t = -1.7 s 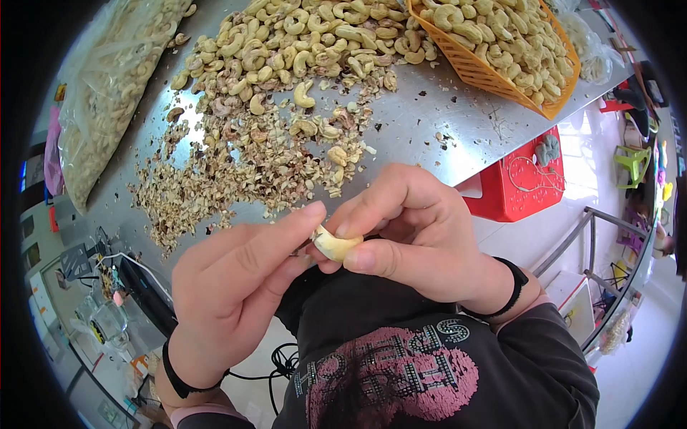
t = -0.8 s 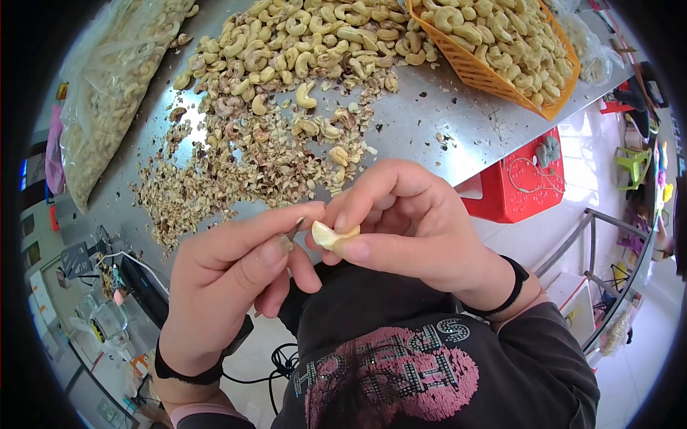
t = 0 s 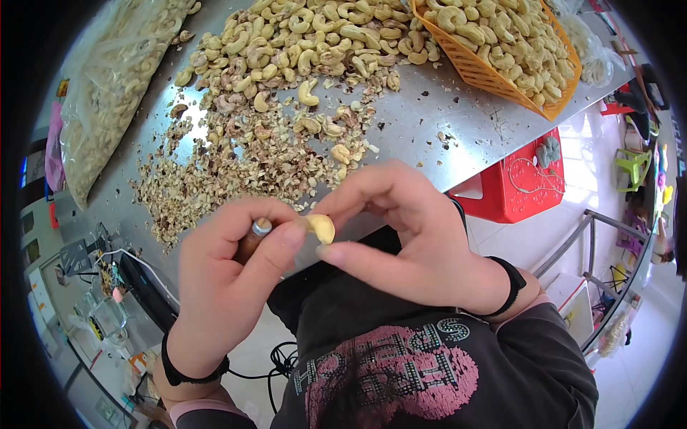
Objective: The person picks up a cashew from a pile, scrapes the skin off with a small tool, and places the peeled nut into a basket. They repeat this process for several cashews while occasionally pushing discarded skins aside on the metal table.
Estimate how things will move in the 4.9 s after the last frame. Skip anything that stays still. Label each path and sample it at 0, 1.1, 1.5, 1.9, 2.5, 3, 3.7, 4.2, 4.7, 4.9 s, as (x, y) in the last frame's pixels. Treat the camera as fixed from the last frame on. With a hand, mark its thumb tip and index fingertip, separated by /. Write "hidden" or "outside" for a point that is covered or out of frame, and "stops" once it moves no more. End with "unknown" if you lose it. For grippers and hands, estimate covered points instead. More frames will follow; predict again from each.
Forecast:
small peeling knife with wooden handle: (259, 230) (279, 217) (268, 208) (244, 215) (157, 116) (169, 80) (142, 117) (255, 241) (286, 249) (286, 238)
pale cashew nut: (321, 227) (332, 221) (399, 132) hidden hidden hidden hidden hidden hidden hidden
curved cashew nut: hidden hidden hidden hidden hidden (184, 74) (172, 104) (309, 228) (323, 224) (324, 235)
left hand: (295, 231)/(290, 225) (270, 222)/(306, 194) (264, 215)/(290, 185) (241, 217)/(267, 189) (172, 112)/(182, 100) (184, 82)/(179, 74) (160, 110)/(174, 110) (300, 252)/(296, 223) (296, 259)/(303, 193) (282, 268)/(305, 212)
right hand: (334, 250)/(334, 212) (349, 242)/(339, 209) (400, 167)/(412, 132) (537, 61)/(554, 51) (485, 125)/(491, 100) (482, 122)/(484, 102) (428, 155)/(430, 131) (316, 239)/(310, 220) (347, 235)/(331, 209) (350, 246)/(332, 224)

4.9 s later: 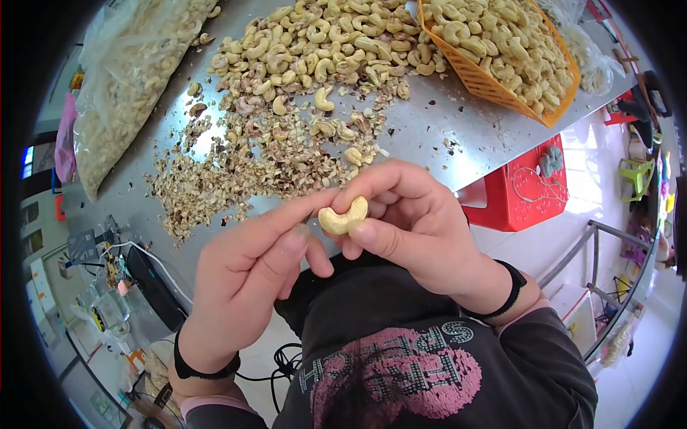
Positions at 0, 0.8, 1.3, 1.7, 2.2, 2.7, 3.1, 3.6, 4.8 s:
small peeling knife with wooden handle: (304, 225) (309, 240) (324, 256) (333, 247) (319, 243) (301, 224) (305, 228) (295, 224) (238, 205)
curved cashew nut: (341, 220) (350, 223) (352, 249) (348, 246) (343, 235) (335, 223) (333, 222) (330, 230) hidden
left hand: (300, 252)/(322, 203) (311, 250)/(320, 195) (323, 266)/(346, 211) (316, 256)/(341, 213) (314, 249)/(329, 203) (294, 238)/(314, 194) (301, 237)/(320, 193) (299, 233)/(312, 198) (258, 202)/(264, 189)
right hand: (364, 230)/(348, 210) (366, 219)/(347, 205) (366, 254)/(344, 229) (359, 264)/(342, 229) (355, 245)/(330, 219) (356, 221)/(318, 217) (356, 220)/(316, 215) (347, 248)/(342, 210) (528, 70)/(544, 61)

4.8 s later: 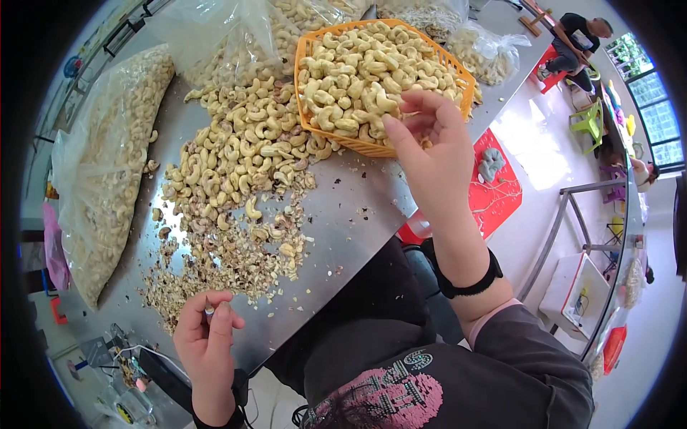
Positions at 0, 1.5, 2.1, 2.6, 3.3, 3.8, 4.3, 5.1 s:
small peeling knife with wooden handle: (210, 311) (141, 216) (247, 312) (257, 312) (277, 323) (274, 319) (271, 315) (278, 309)
cashew nut with skin patches: (158, 214) (157, 228) (270, 306) (279, 299) (295, 308) (293, 312) (290, 303) (287, 305)
left hand: (222, 306)/(225, 296) (154, 215)/(150, 222) (265, 316)/(261, 297) (264, 322)/(260, 282) (282, 331)/(279, 288) (276, 326)/(283, 291) (271, 322)/(272, 283) (275, 318)/(274, 282)
right hand: (394, 123)/(408, 103) (328, 233)/(324, 217) (276, 299)/(264, 298) (292, 305)/(275, 286) (292, 288)/(293, 311) (289, 303)/(288, 310) (293, 315)/(284, 307) (292, 305)/(281, 306)

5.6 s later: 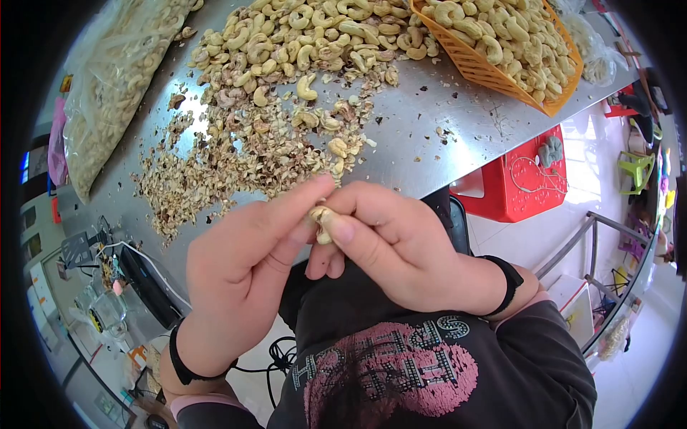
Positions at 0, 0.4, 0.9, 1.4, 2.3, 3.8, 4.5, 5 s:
small peeling knife with wooden handle: (310, 224) (301, 224) (307, 232) (310, 243) hidden (315, 231) (302, 231) (285, 213)
cashew nut with skin patches: (323, 224) (343, 198) (339, 210) (337, 224) (335, 236) (332, 223) (330, 222) (324, 216)
left hand: (301, 230)/(321, 182) (293, 236)/(310, 168) (297, 247)/(319, 175) (298, 254)/(318, 174) (297, 236)/(326, 193) (298, 239)/(321, 184) (294, 244)/(311, 181) (282, 235)/(290, 182)
right hand: (338, 223)/(319, 226) (364, 183)/(328, 214) (362, 196)/(315, 189) (349, 241)/(312, 199) (326, 263)/(325, 215) (335, 242)/(313, 198) (338, 239)/(313, 199) (339, 222)/(302, 196)

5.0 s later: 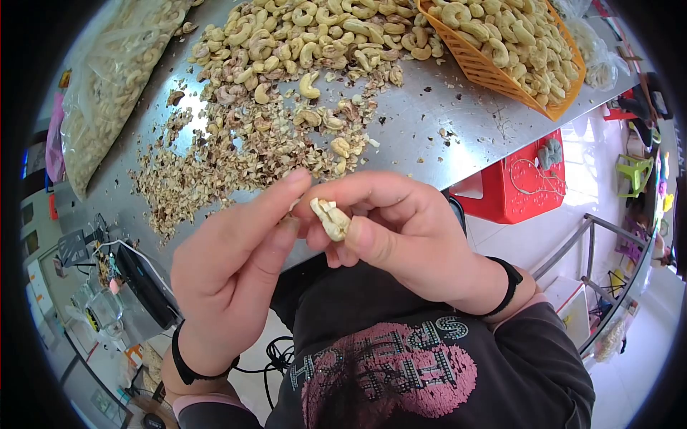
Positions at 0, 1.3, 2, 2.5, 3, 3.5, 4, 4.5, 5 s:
small peeling knife with wooden handle: (289, 214) (261, 212) (306, 227) (299, 220) (295, 213) (273, 202) (230, 168) (287, 97) (286, 87)
cashew nut with skin patches: (331, 219) (318, 224) (327, 205) (325, 209) (334, 210) (516, 50) hidden hidden hidden
curved cashew nut: (307, 86) (307, 86) (307, 86) (307, 86) (307, 86) (307, 86) (307, 86) (307, 86) (320, 79)
left hand: (285, 237)/(295, 182) (293, 223)/(299, 213) (306, 237)/(320, 171) (298, 231)/(315, 179) (283, 222)/(316, 185) (271, 211)/(297, 180) (239, 173)/(252, 142) (299, 108)/(289, 89) (307, 114)/(295, 90)
right hand: (346, 225)/(307, 197) (329, 243)/(331, 210) (348, 208)/(340, 208) (345, 212)/(338, 205) (351, 226)/(349, 206) (514, 63)/(523, 63) (539, 76)/(546, 65) (494, 105)/(493, 93) (454, 123)/(456, 111)

